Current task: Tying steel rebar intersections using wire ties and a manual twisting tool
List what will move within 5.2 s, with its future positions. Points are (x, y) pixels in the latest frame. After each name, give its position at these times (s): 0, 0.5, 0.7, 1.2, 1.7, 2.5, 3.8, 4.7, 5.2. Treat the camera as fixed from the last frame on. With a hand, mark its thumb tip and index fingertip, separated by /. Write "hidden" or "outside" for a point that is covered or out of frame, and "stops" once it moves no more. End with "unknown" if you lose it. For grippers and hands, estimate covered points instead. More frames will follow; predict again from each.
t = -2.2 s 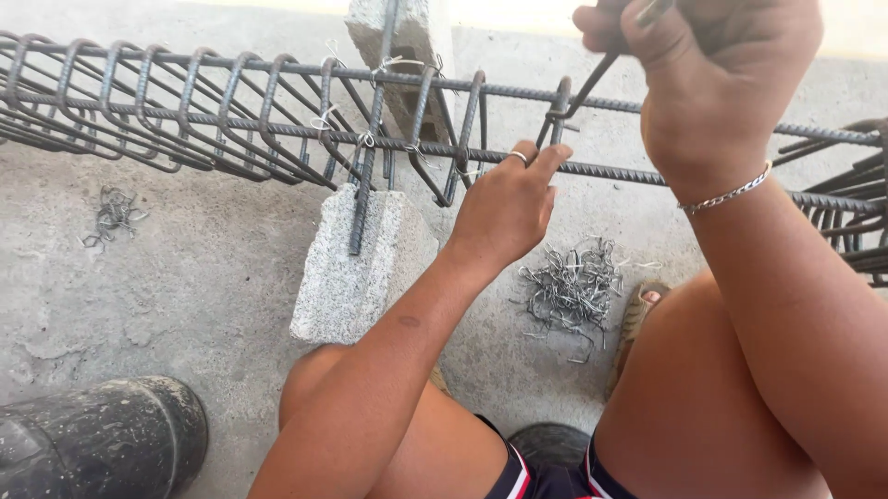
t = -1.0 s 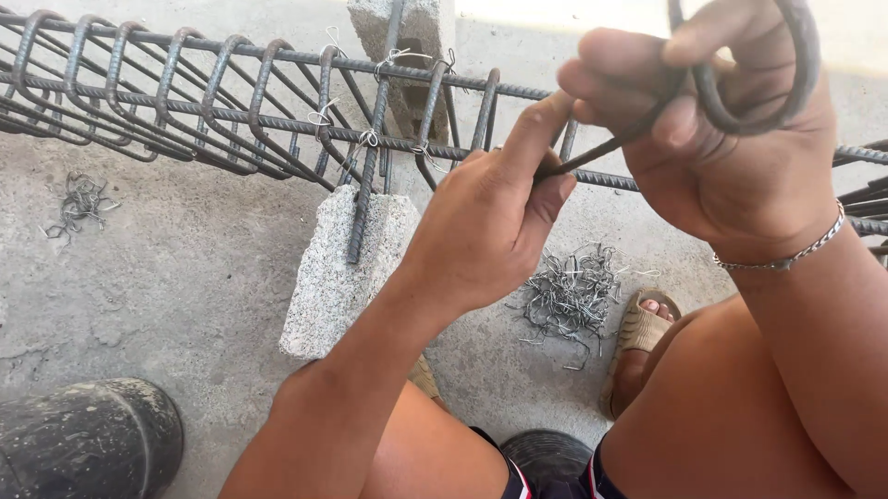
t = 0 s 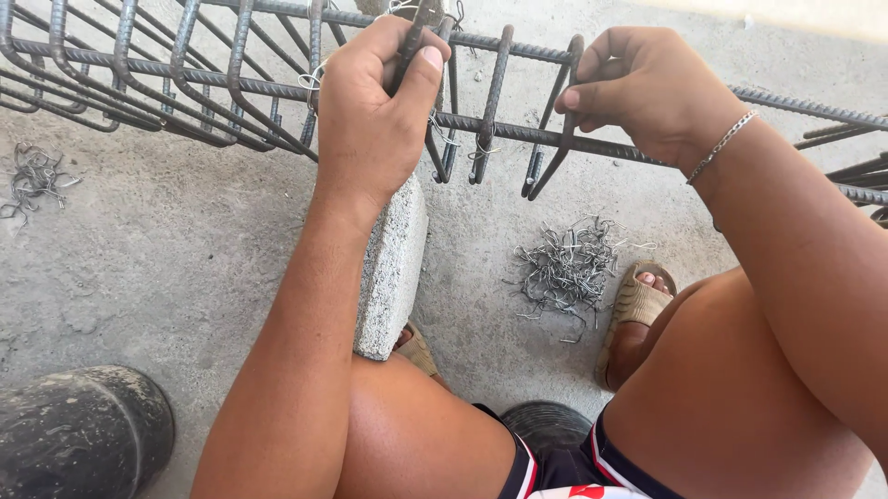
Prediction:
looped metal twisting hook: (412, 44) (417, 50) (420, 49) (429, 59) (439, 57) (451, 56) (585, 91) (592, 76) (524, 65)
rectangular steel stirrup: (559, 122) (533, 115) (530, 121) (537, 124) stops
left hand: (426, 55)/(443, 52) (428, 66)/(447, 61) (430, 65)/(450, 63) (437, 74)/(454, 67) (445, 76)/(462, 70) (452, 82)/(469, 70) (472, 140)/(479, 114) (491, 124)/(504, 68) (480, 82)/(514, 30)
right hand: (569, 98)/(579, 82) (540, 98)/(548, 82) (538, 102)/(544, 86) (544, 109)/(553, 95) (549, 110)/(558, 93) (621, 67)/(619, 61) (652, 108)/(647, 114) (667, 94)/(665, 98) unknown

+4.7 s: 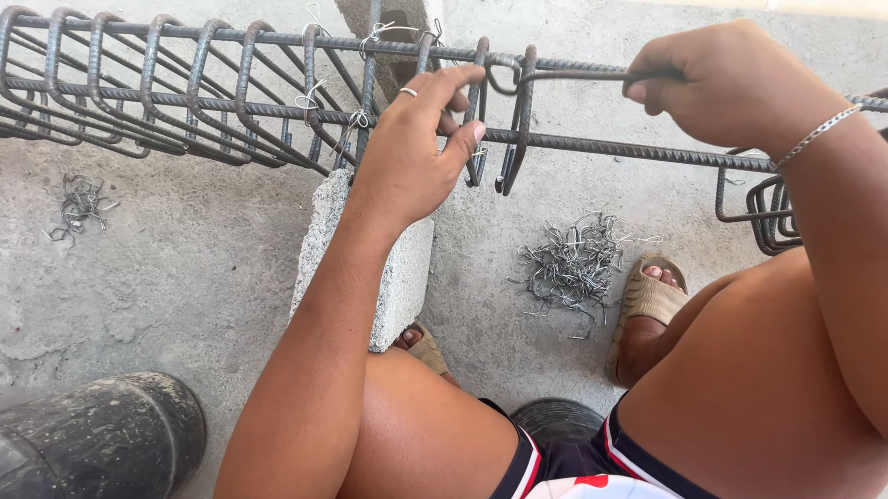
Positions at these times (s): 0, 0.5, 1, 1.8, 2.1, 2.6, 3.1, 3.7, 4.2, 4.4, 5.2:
looped metal twisting hook: (569, 75) (479, 67) (316, 64) (305, 62) (317, 59) (320, 54) (328, 55) (334, 51) (334, 55) (336, 56) (342, 34)
left hand: (470, 126)/(478, 73) (439, 86)/(469, 38) (272, 39)/(279, 9) (270, 42)/(273, 3) (278, 41)/outside (285, 33)/outside (296, 37)/outside (293, 31)/outside (298, 35)/(317, 2) stops

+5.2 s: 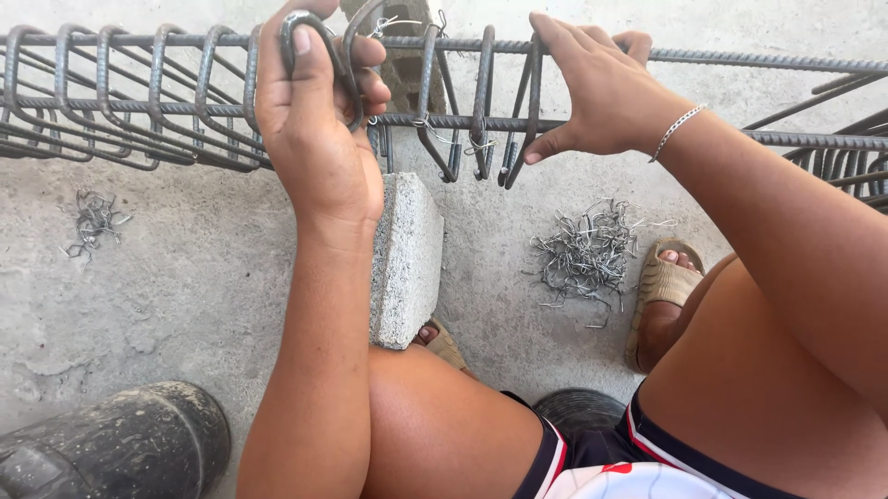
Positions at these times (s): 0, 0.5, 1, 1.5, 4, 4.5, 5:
looped metal twisting hook: (350, 35) (440, 39) (557, 38) (572, 75) hidden hidden hidden
rectangular steel stirrup: (527, 111) (539, 110) (539, 110) (539, 110) (547, 101) (546, 103) (542, 110)
left hand: (303, 40)/(326, 6) (383, 50)/(417, 34) (418, 87)/(416, 46) (422, 99)/(435, 84) unknown
right hand: (530, 174)/(536, 11) (596, 42)/outside (661, 39)/(650, 30) (654, 74)/(650, 70) (548, 175)/(557, 35) (542, 172)/(555, 37) (538, 179)/(555, 42)

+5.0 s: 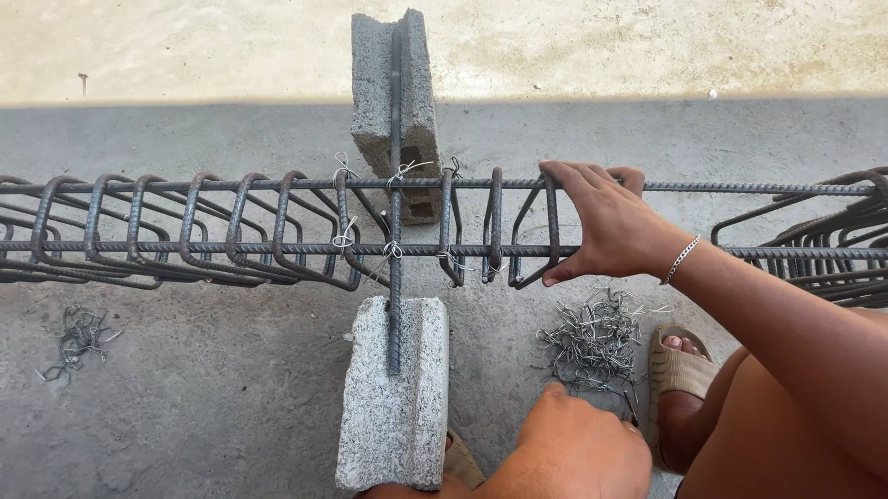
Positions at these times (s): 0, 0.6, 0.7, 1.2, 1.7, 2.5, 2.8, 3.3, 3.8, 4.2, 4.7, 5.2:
looped metal twisting hook: hidden (624, 407) (623, 401) (627, 343) (701, 266) (656, 290) (661, 302) (672, 297) (672, 295) (674, 291) (659, 229) (680, 184)
left hand: (618, 461)/(607, 453) (600, 470)/(584, 455) (606, 433)/(580, 423) (613, 372)/(619, 341) (511, 355)/(509, 336) (521, 369)/(511, 343) (531, 340)/(533, 325) (534, 332)/(534, 314) (511, 349)/(515, 339) (530, 385)/(531, 365) (533, 383)/(535, 366) (528, 334)/(529, 344)
right hand: (541, 289)/(545, 167) (573, 286)/(559, 153) (581, 268)/(569, 166) (699, 353)/(681, 352) (799, 272)/(799, 268) (741, 286)/(754, 276) (747, 293)/(757, 287) (757, 296)/(762, 288) (756, 288)/(769, 285) (756, 287)/(773, 284) (763, 235)/(763, 232) (791, 207)/(779, 209)

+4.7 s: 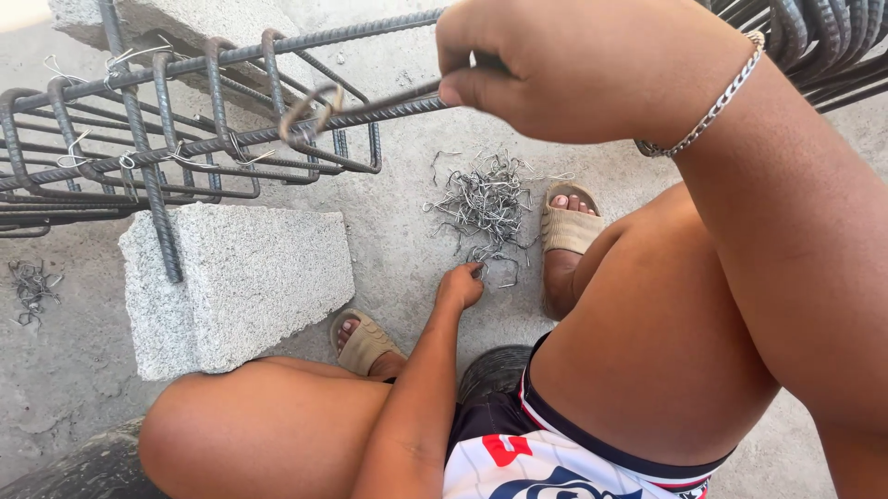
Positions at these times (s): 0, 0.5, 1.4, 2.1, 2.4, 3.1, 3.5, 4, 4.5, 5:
looped metal twisting hook: (388, 103) (398, 40) (442, 95) (428, 105) (404, 125) stops
folded wire tie: hidden hidden (465, 247) (398, 257) (336, 256) (342, 296) (299, 263) (299, 264) (325, 269) (345, 267)
left hand: (474, 285)/(481, 268) (456, 239)/(461, 248) (468, 250)/(467, 244) (397, 235)/(416, 233) (304, 259)/(330, 217) (268, 289)/(304, 286) (261, 309)/(295, 338) (255, 301)/(304, 332) (316, 291)/(332, 340) (326, 293)/(354, 324)
right hand: (458, 83)/(473, 78) (485, 36)/(497, 42) (498, 114)/(512, 106) (457, 113)/(439, 96) (360, 299)/(324, 265) (336, 234)/(324, 232) (354, 236)/(335, 223) (352, 304)/(310, 257) (360, 300)/(316, 262) (385, 281)/(347, 245)

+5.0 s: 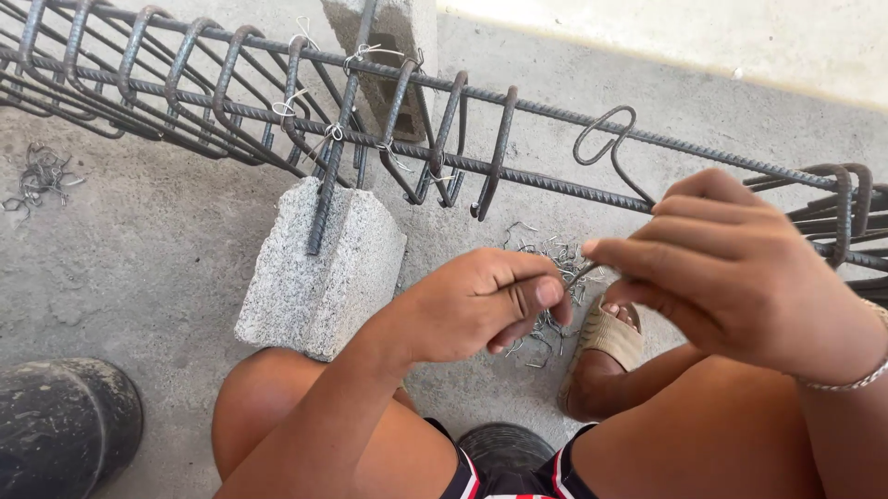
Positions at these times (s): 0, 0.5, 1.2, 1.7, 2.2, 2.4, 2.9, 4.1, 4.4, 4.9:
folded wire tie: (580, 274) (590, 261) (581, 273) (582, 295) (568, 384) (559, 449) (568, 352) (593, 329) (584, 337) (561, 319)
left hand: (560, 291)/(558, 326) (560, 300)/(567, 311) (573, 331)/(568, 320) (573, 363)/(564, 357) (525, 437)/(513, 424) (500, 479)/(494, 468) (513, 402)/(508, 381) (557, 307)/(564, 302) (564, 350)/(554, 339) (526, 321)/(531, 319)
right hand: (609, 301)/(596, 258) (601, 280)/(607, 249) (591, 253)/(597, 229) (590, 282)/(583, 249) (599, 396)/(582, 373) (612, 476)/(590, 460) (671, 283)/(613, 333) (643, 353)/(630, 372) (628, 341)/(623, 376) (585, 329)/(589, 348)

